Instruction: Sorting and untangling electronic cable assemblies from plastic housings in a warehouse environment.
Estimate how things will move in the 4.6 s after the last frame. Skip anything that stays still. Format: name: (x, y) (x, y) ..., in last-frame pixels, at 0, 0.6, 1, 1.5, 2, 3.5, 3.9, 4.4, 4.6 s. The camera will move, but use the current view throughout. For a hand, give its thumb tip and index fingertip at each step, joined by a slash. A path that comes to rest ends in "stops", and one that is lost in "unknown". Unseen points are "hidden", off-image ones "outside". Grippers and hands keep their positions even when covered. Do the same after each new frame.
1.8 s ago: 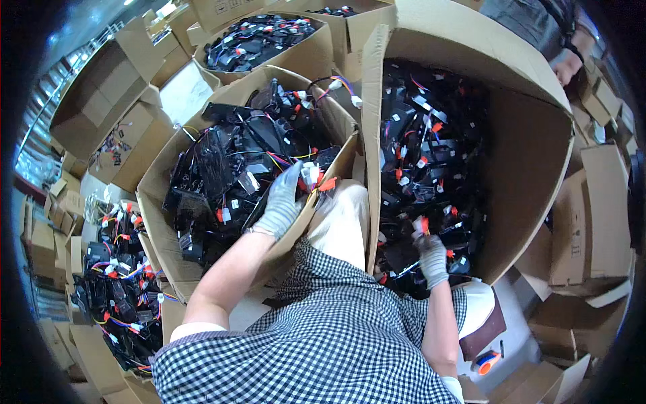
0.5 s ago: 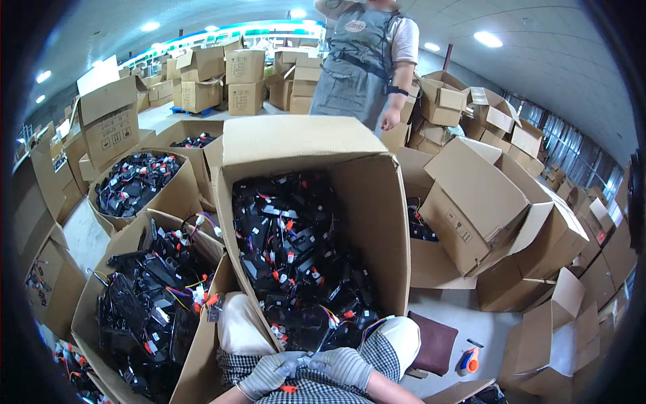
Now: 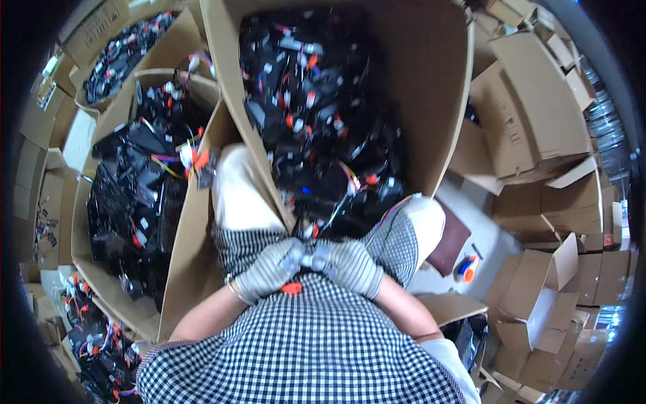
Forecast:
bunch of black display units with wired connectors: (318, 234) (313, 222) (317, 224) (312, 205) (314, 211) (326, 219) (329, 218) (311, 223) (309, 217)
left hand: (303, 254)/(301, 259) (308, 262)/(310, 252) (296, 257)/(303, 251) (293, 244)/(305, 240) (285, 257)/(298, 239) (313, 263)/(308, 248) (302, 257)/(302, 245) (308, 260)/(313, 255) (302, 253)/(308, 248)
right hand: (312, 262)/(315, 261) (335, 215)/(331, 216) (336, 183)/(338, 183) (329, 170)/(328, 173) (359, 186)/(351, 193) (317, 255)/(312, 265) (310, 251)/(307, 260) (294, 173)/(300, 176) (310, 179)/(307, 188)

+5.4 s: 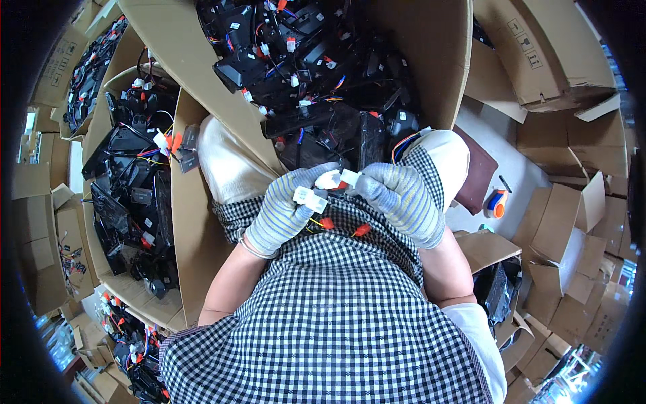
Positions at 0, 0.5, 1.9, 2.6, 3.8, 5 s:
bunch of black display units with wired connectors: (333, 154) (333, 164) (327, 138) (323, 151) (340, 143) (350, 143)
left hand: (324, 193)/(330, 167) (335, 215)/(339, 184) (317, 208)/(323, 192) (298, 133)/(310, 121) (312, 181)/(327, 164) (342, 227)/(352, 210)
right hand: (361, 183)/(355, 193) (360, 196)/(354, 210) (390, 53)/(385, 55) (325, 199)/(324, 193) (363, 143)/(353, 153) (400, 123)/(403, 112)

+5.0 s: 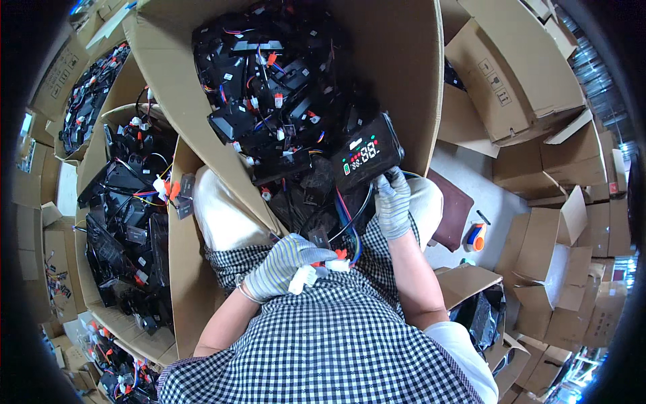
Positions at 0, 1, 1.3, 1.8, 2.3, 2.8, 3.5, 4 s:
bunch of black display units with wired connectors: (331, 197) (76, 356) (108, 194) (122, 199) (101, 187) (91, 199) stops
multicolored test lead with white plug: (409, 175) (378, 214) (360, 205) (352, 202) (354, 198) (358, 196) (370, 189) (369, 183)
left hand: (326, 272)/(334, 256) (26, 190)/(43, 168) unknown
right hand: (376, 175)/(378, 164) (400, 208)/(386, 216) (373, 203)/(360, 212) (348, 203)/(341, 211) (313, 220)/(314, 228) (312, 219)/(314, 222) (318, 221)/(314, 218) (314, 219)/(308, 216)

